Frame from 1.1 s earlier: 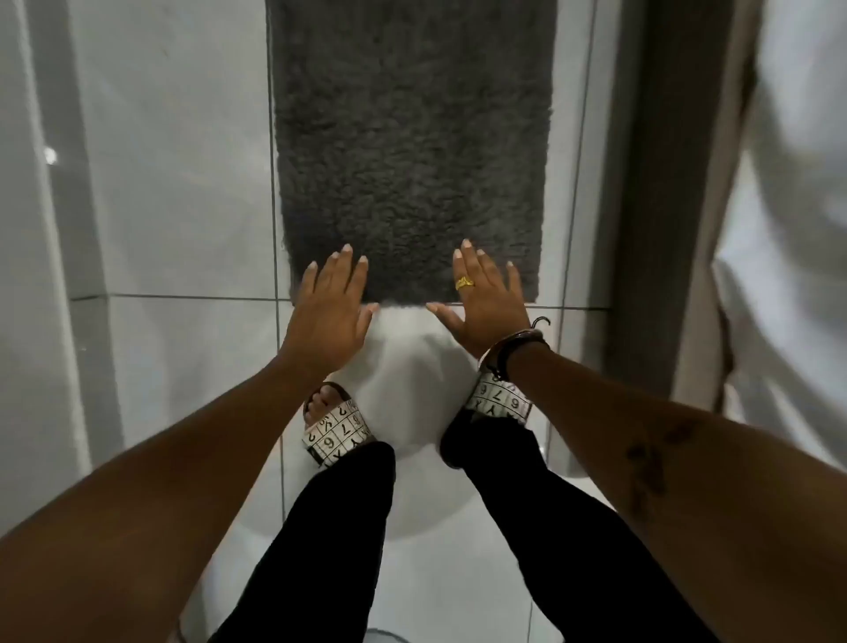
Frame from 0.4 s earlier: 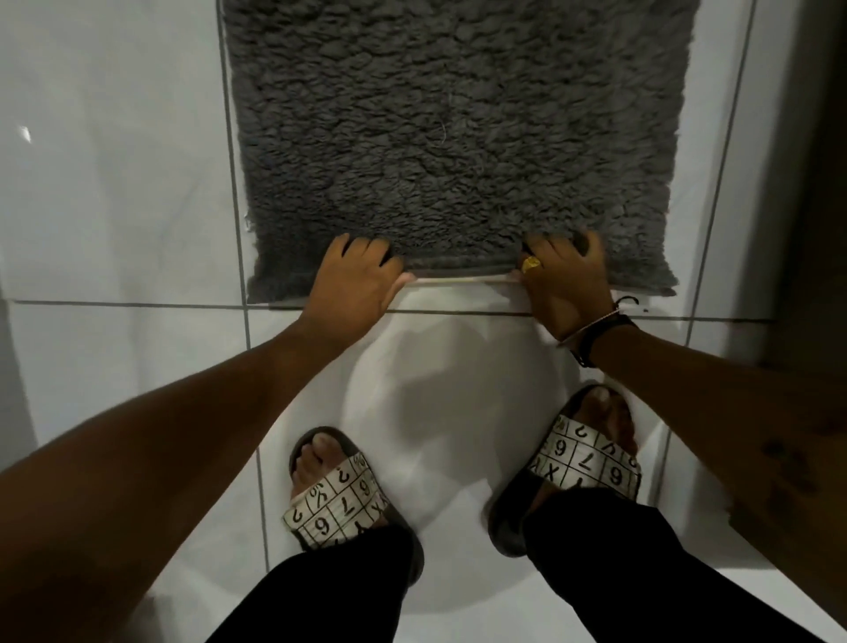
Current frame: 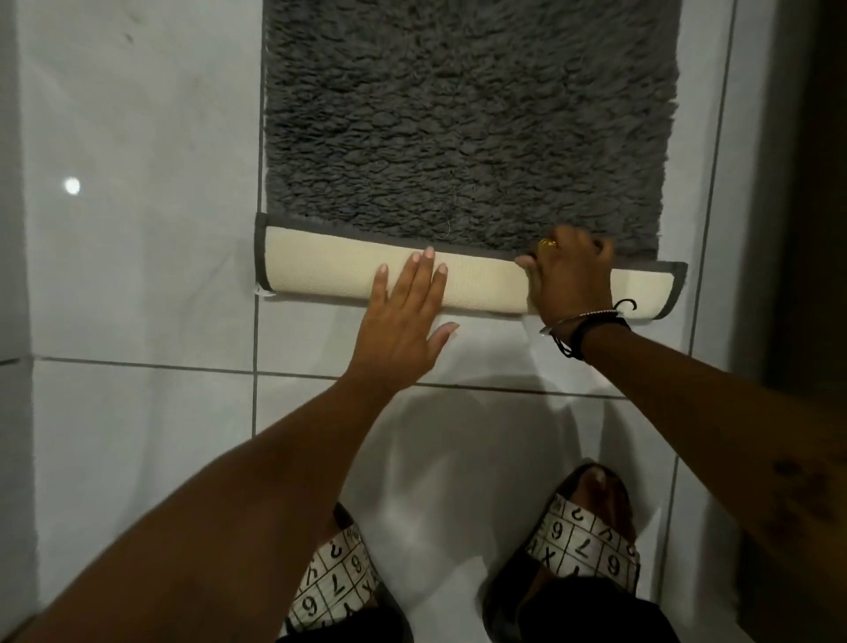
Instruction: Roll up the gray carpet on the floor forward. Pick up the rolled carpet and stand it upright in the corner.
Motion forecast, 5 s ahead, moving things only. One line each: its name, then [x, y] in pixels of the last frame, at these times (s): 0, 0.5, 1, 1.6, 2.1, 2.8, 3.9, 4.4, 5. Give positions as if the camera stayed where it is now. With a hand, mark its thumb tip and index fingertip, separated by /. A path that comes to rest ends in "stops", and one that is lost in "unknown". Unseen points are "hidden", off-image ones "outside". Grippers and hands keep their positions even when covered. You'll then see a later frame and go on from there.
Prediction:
gray shaggy carpet with cream backing: [470, 166] [472, 134] [460, 45] outside outside outside outside hidden hidden
left hand: [450, 318]/[436, 262] [454, 231]/[431, 201] [468, 161]/[446, 120] [469, 53]/[443, 15] outside outside outside unknown
right hand: [528, 257]/[541, 257] [481, 252]/[496, 215] [489, 162]/[522, 117] outside outside outside outside unknown

